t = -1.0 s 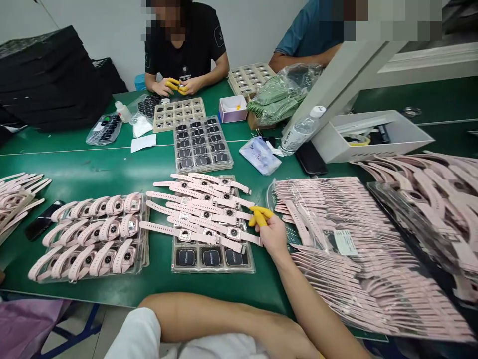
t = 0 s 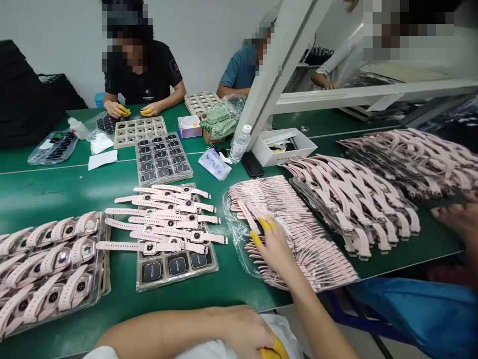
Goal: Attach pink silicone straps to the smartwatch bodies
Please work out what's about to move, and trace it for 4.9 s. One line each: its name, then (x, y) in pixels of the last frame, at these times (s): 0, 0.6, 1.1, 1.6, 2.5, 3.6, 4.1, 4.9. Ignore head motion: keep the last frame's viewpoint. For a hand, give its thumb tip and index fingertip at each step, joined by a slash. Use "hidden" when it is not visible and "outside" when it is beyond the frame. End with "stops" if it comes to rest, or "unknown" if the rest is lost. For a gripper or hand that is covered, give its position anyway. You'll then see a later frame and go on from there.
black smartwatch body: (200, 260) (200, 260) (200, 260) (204, 258) (193, 216) (204, 222) stops
pink silicone strap set: (249, 216) (247, 217) (243, 225) (266, 238) (218, 235) (217, 228) (216, 223) (214, 223)
left hand: outside (248, 309)/(245, 302) (200, 261)/(196, 260) (201, 262)/(199, 266) (196, 217)/(198, 206) (200, 224)/(210, 213) (207, 227)/(211, 215) (207, 228)/(210, 218)
right hand: (252, 233)/(255, 219) (255, 230)/(257, 228) (251, 232)/(250, 231) (265, 219)/(264, 220) (218, 216)/(207, 232) (211, 220)/(210, 222) (211, 219)/(213, 217) (211, 219)/(214, 219)

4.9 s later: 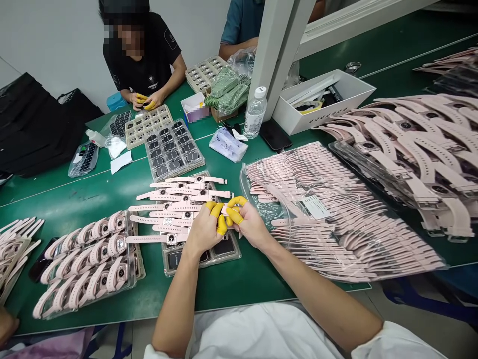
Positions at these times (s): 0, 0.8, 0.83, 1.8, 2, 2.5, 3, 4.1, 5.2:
black smartwatch body: (220, 212) (219, 211) (219, 211) (207, 204) (215, 209) (217, 217) (216, 217) (218, 215) (221, 213)
pink silicone strap set: (228, 213) (227, 212) (227, 212) (223, 220) (225, 223) (224, 233) (223, 232) (224, 232) (231, 234)
left hand: (223, 218)/(225, 207) (224, 218)/(227, 207) (223, 217)/(227, 207) (210, 206)/(210, 196) (213, 212)/(219, 199) (213, 220)/(227, 204) (213, 217)/(223, 203) (213, 220)/(226, 206) (221, 219)/(228, 204)
right hand: (224, 210)/(229, 208) (224, 211)/(229, 208) (224, 211)/(229, 208) (222, 212)/(224, 216) (220, 214)/(221, 217) (218, 222)/(221, 227) (218, 220)/(223, 226) (218, 219)/(223, 225) (223, 215)/(230, 222)

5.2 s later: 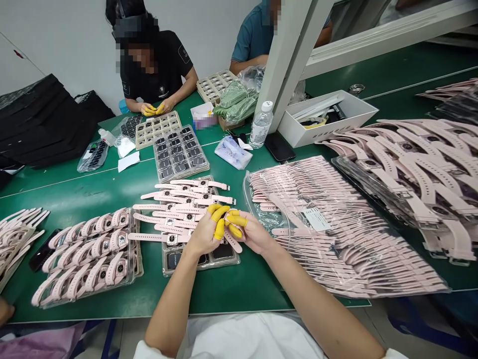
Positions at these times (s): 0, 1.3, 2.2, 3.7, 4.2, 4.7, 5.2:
black smartwatch body: (223, 216) (224, 213) (200, 228) (220, 250) stops
black smartwatch body: (203, 258) (203, 258) (203, 258) (195, 257) (174, 206) (208, 213) (213, 217)
pink silicone strap set: (232, 237) (229, 224) (204, 228) (217, 249) stops
pink silicone strap set: (288, 210) (288, 210) (288, 210) (287, 207) (235, 222) (223, 227) (224, 228)
left hand: (222, 222)/(230, 208) (225, 219)/(230, 202) (184, 231)/(189, 227) (194, 257)/(194, 259) (181, 203)/(177, 204) (209, 216)/(212, 204) (210, 222)/(222, 210)
right hand: (225, 217)/(231, 225) (230, 212)/(234, 219) (226, 231)/(233, 239) (283, 210)/(278, 207) (229, 227)/(230, 221) (216, 219)/(215, 224) (216, 220)/(220, 230)

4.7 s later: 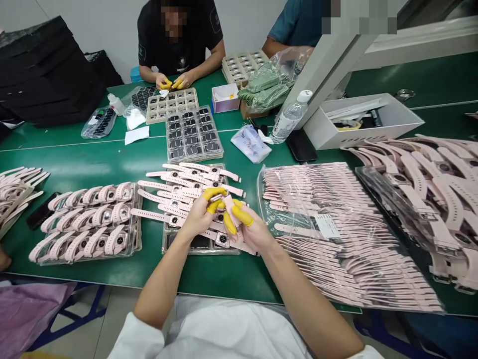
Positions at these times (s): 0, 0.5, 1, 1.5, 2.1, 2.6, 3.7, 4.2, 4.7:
black smartwatch body: (219, 199) (223, 206) (224, 205) (225, 204) (190, 187) (219, 201) (222, 207) (208, 204) (192, 236)
pink silicone strap set: (234, 216) (235, 217) (234, 213) (236, 211) (215, 206) (228, 210) (227, 217) (223, 212) (198, 236)
left hand: (218, 203)/(223, 192) (218, 210)/(234, 199) (222, 210)/(234, 197) (226, 209)/(232, 195) (197, 185)/(192, 188) (221, 202)/(227, 192) (226, 212)/(233, 198) (211, 210)/(214, 185) (172, 232)/(178, 232)
right hand: (229, 207)/(225, 212) (228, 208)/(229, 219) (230, 206)/(231, 217) (232, 204)/(232, 215) (224, 213)/(226, 227) (229, 206)/(227, 213) (227, 206)/(232, 216) (224, 215)/(226, 216) (218, 240)/(220, 244)

